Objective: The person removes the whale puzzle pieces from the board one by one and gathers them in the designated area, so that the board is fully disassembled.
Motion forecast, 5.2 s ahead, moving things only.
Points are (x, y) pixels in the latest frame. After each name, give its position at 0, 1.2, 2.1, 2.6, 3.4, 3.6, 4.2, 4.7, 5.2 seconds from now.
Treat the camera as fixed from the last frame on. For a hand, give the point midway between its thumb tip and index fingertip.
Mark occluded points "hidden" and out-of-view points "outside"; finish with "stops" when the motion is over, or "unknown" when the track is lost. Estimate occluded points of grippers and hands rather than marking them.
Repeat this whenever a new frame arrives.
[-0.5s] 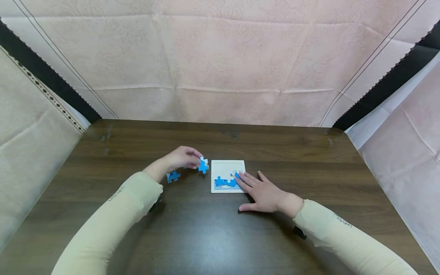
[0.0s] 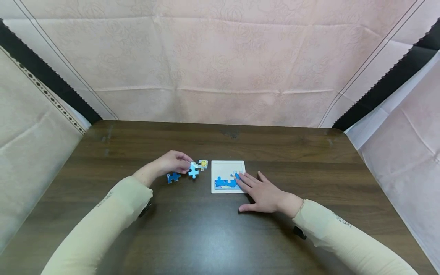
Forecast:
blue cross-shaped puzzle piece: (194, 170) (187, 180) stops
blue and white whale tail puzzle piece: (236, 175) (236, 175) (236, 175) (236, 175) (236, 175) (236, 175) (237, 174) (223, 168) (212, 169)
left hand: (190, 164) (185, 166) (226, 169) (228, 170) (232, 171) (232, 172) (233, 169) (219, 164) (207, 165)

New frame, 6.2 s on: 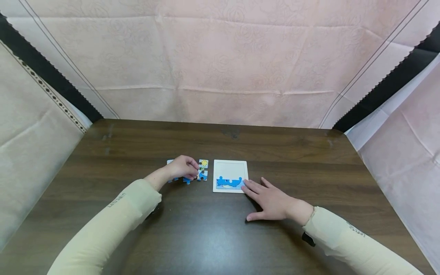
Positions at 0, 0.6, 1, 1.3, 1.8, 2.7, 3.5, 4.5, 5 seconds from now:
whale chin corner puzzle piece: (221, 183) (221, 183) (221, 183) (221, 183) (221, 183) (223, 183) (223, 182) (213, 176) (200, 176)
left hand: (197, 171) (198, 169) (209, 170) (218, 172) (222, 172) (220, 180) (220, 180) (210, 173) (197, 172)

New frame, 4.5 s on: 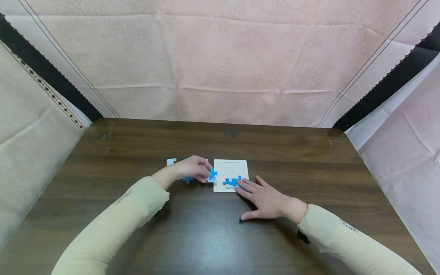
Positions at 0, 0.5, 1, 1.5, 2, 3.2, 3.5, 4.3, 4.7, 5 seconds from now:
whale chin corner puzzle piece: (212, 176) (200, 175) (188, 178) (180, 183) (175, 188) stops
left hand: (210, 172) (197, 172) (185, 174) (178, 179) (172, 182) (207, 174) (216, 173) (225, 176) stops

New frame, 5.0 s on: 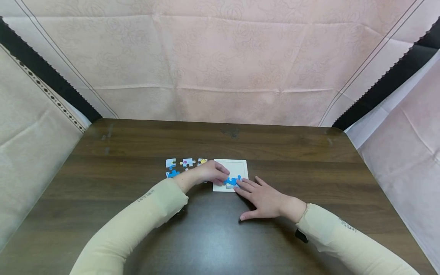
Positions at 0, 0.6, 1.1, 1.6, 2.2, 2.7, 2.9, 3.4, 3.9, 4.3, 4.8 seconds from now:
whale belly edge puzzle piece: (230, 183) (232, 183) (232, 182) (229, 177) (214, 178) (198, 182) (195, 185) (190, 188) stops
left hand: (227, 177) (228, 180) (228, 179) (224, 174) (208, 174) (193, 179) (189, 181) (185, 183) (193, 177) (216, 174) (233, 175)

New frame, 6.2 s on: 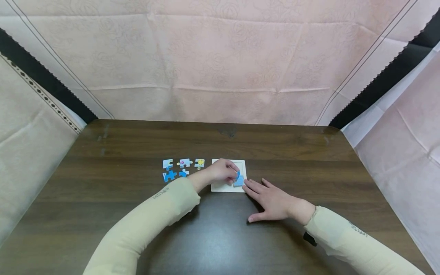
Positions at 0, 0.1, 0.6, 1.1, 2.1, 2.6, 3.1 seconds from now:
light blue corner puzzle piece: (239, 180) (237, 178) (225, 178) (210, 183) (204, 193) stops
left hand: (237, 175) (234, 173) (222, 172) (207, 178) (201, 186) (202, 184) (202, 181)

